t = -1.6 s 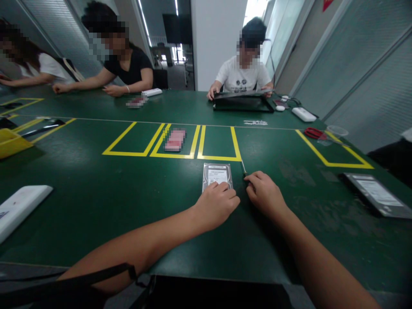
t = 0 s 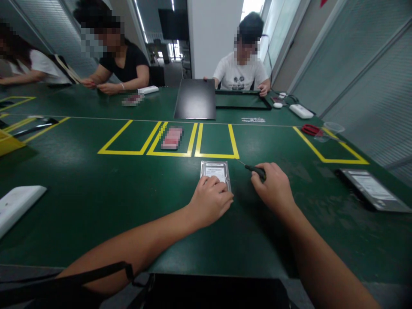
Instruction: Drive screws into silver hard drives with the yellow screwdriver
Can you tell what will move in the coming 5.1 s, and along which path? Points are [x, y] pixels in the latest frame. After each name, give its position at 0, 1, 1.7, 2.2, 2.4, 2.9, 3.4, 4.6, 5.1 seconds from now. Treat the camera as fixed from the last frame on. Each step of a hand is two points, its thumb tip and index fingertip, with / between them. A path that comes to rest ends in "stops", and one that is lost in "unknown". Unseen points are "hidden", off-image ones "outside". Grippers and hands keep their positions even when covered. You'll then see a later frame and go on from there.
yellow and black screwdriver: [255, 170] [260, 176] [252, 182] [251, 182] [251, 184] [249, 184] [246, 185] stops
right hand: [256, 173]/[257, 169] [270, 167]/[265, 166] [253, 179]/[252, 177] [252, 180]/[251, 177] [250, 182]/[249, 176] [246, 187]/[258, 166] [248, 190]/[253, 168] [250, 181]/[253, 173] [251, 180]/[255, 173]

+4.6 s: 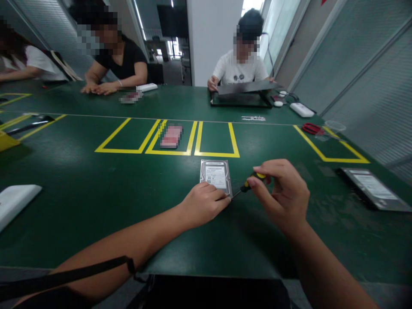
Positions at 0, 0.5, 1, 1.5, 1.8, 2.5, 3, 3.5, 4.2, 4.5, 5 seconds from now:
right hand: [252, 180]/[255, 171] [253, 179]/[258, 172] [253, 180]/[256, 173] [253, 184]/[256, 172] [255, 182]/[258, 166] [249, 183]/[252, 169] [261, 180]/[253, 168] [259, 181]/[254, 170] [251, 185]/[253, 174] stops

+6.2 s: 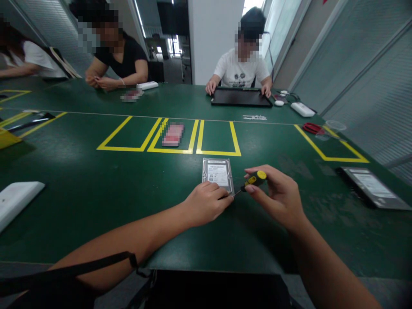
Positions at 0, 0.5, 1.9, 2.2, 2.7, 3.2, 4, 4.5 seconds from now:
yellow and black screwdriver: [248, 184] hidden [251, 169] stops
silver hard drive: [218, 176] [218, 176] [218, 176] [217, 177] [216, 184] [216, 190] [213, 191] [210, 193]
left hand: [227, 203]/[232, 198] [227, 205]/[227, 201] [197, 170]/[203, 154] [199, 171]/[206, 153] [192, 163]/[200, 154] [196, 167]/[204, 153] [200, 177]/[211, 159] [193, 165]/[202, 153]

